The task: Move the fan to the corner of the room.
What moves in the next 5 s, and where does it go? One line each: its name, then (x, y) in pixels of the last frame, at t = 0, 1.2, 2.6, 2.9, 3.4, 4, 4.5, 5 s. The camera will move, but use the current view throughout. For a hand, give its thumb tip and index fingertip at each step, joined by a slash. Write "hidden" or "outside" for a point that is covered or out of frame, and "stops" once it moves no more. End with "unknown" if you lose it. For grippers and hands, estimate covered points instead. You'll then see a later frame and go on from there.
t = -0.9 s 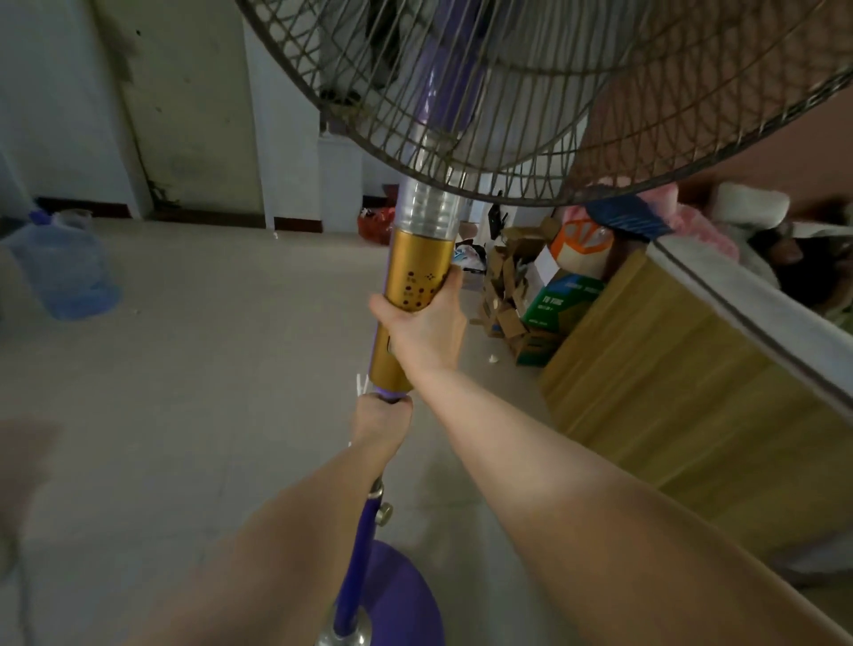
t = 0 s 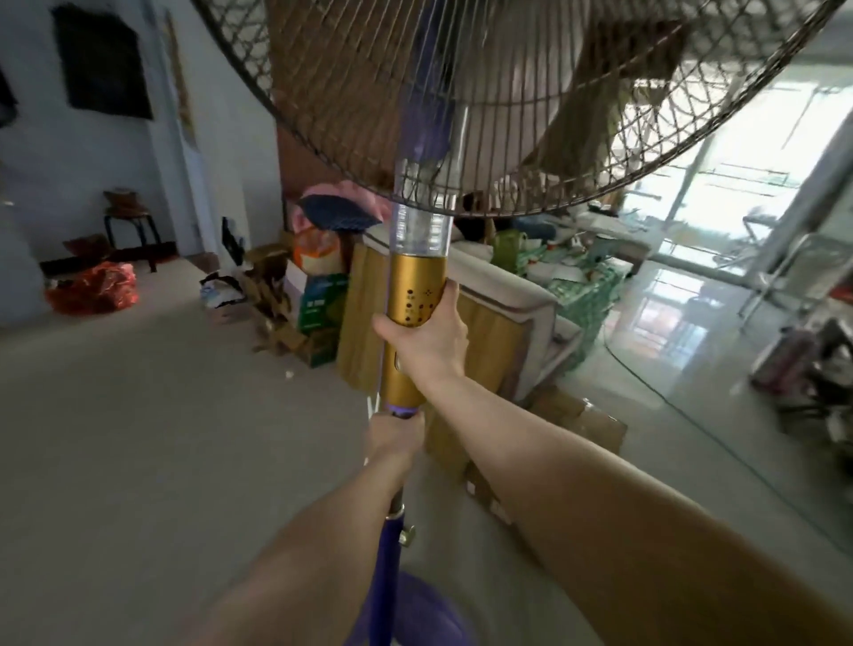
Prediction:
purple and gold pedestal fan: (417, 280) outside outside outside outside outside outside outside
left hand: (421, 413)/(413, 421) outside outside outside outside outside outside outside
right hand: (376, 312)/(426, 283) outside outside outside outside outside outside outside

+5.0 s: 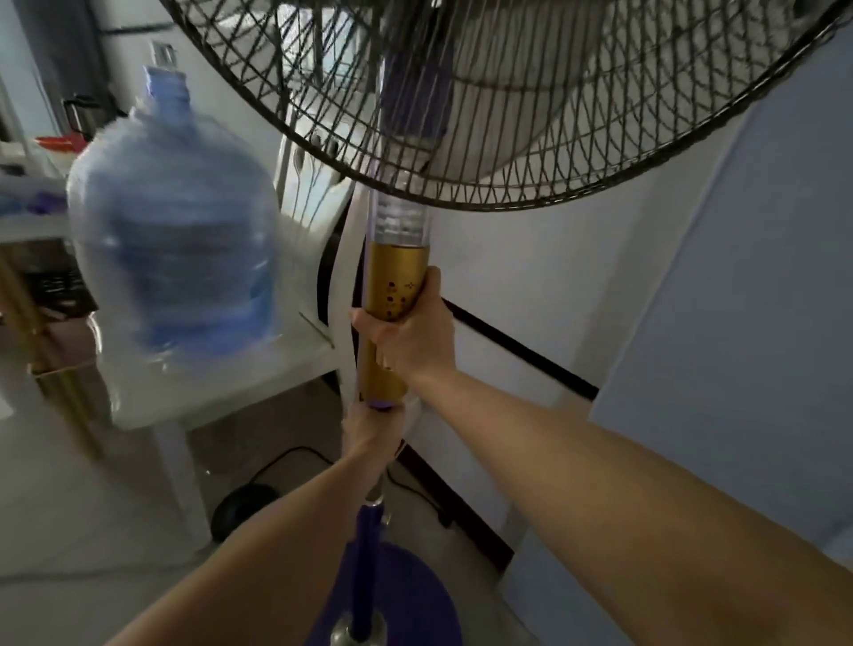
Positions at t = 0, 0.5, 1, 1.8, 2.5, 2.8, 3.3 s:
purple and gold pedestal fan: (396, 270) (403, 269) (417, 253) (396, 254) (396, 260) (402, 260) (400, 268)
left hand: (396, 401)/(376, 387) (396, 396)/(398, 405) (402, 377)/(402, 400) (386, 372)/(388, 381) (399, 371)/(400, 378) (394, 378)/(392, 385) (405, 411)/(377, 358)
right hand: (352, 312)/(400, 282) (363, 313)/(409, 284) (379, 290)/(421, 272) (361, 290)/(402, 272) (354, 295)/(398, 271) (358, 292)/(402, 270) (358, 306)/(410, 275)

